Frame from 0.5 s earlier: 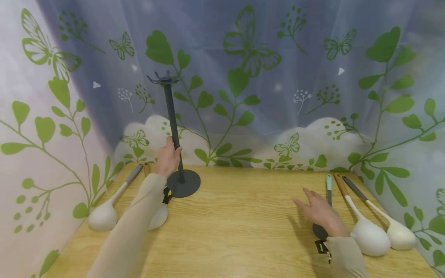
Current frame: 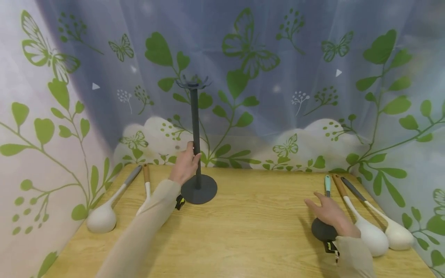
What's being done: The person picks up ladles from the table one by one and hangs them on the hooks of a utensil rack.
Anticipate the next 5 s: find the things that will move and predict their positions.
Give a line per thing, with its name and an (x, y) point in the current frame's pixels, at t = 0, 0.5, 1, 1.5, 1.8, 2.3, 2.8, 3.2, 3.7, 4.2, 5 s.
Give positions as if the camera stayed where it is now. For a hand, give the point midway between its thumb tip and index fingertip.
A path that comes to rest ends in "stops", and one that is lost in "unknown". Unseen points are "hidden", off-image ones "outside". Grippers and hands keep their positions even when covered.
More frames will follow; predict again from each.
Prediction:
black utensil rack: (196, 141) (218, 145) (233, 147) (238, 149) (242, 149) (247, 151) stops
dark ladle with mint handle: (328, 195) (327, 205) (327, 207) (324, 206) (321, 204) (320, 200) (304, 190) (293, 178) (286, 157) (283, 140) (285, 134)
left hand: (201, 149) (221, 153) (234, 155) (239, 159) (242, 160) (248, 161) (248, 161) (248, 161) (248, 162) (245, 141) (258, 95)
right hand: (305, 193) (310, 201) (315, 206) (314, 206) (311, 200) (313, 195) (303, 190) (295, 181) (286, 166) (283, 151) (281, 145)

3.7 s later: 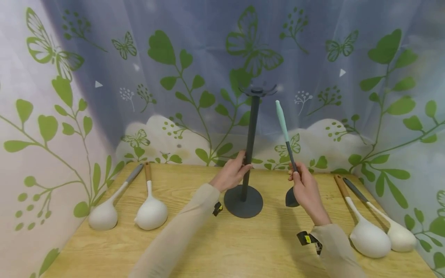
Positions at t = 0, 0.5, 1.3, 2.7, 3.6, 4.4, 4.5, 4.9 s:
dark ladle with mint handle: (291, 155) (288, 139) (286, 132) (281, 131) (281, 131) (273, 136) (272, 136) (268, 137)
left hand: (250, 162) (247, 140) (261, 94) stops
right hand: (288, 166) (285, 151) (284, 145) (280, 144) (279, 143) (272, 148) (270, 149) (265, 150)

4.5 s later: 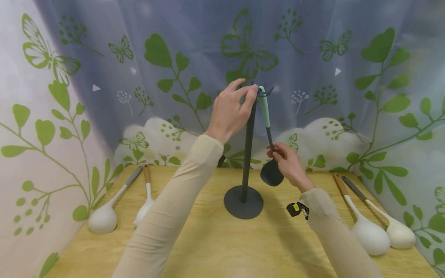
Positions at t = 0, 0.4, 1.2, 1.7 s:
right hand: (268, 149) (263, 150) (257, 150) (260, 153)

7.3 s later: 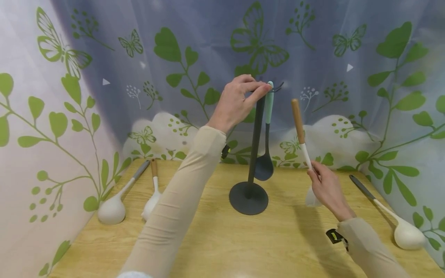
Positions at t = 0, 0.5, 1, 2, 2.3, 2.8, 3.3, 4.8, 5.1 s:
white ladle with wooden handle: (306, 155) (304, 151) (301, 150) (294, 141) (293, 140) (293, 136) (291, 135) (286, 140) (285, 139)
right hand: (303, 164) (299, 161) (296, 160) (291, 153) (289, 152) (289, 150) (287, 148) (285, 151) (283, 152)

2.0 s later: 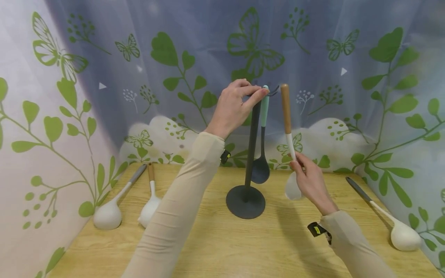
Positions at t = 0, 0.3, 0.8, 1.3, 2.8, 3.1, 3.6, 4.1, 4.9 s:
white ladle with wooden handle: (291, 144) (290, 142) (290, 139) (288, 138) (283, 142) (282, 142) (277, 141) (274, 140) (272, 139)
right hand: (287, 155) (286, 154) (285, 152) (284, 151) (281, 153) (280, 154) (276, 155) stops

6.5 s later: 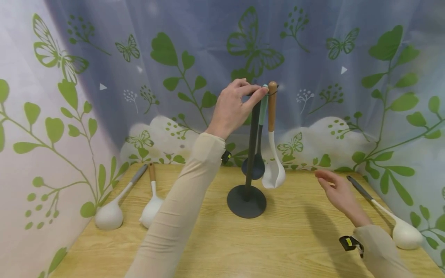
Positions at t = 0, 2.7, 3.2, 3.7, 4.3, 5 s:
cream ladle with dark gray handle: (384, 211) (377, 212) (364, 200) (352, 192) (338, 178) (322, 170)
right hand: (311, 172) (374, 213) (361, 200) (350, 194) (337, 183) (323, 175)

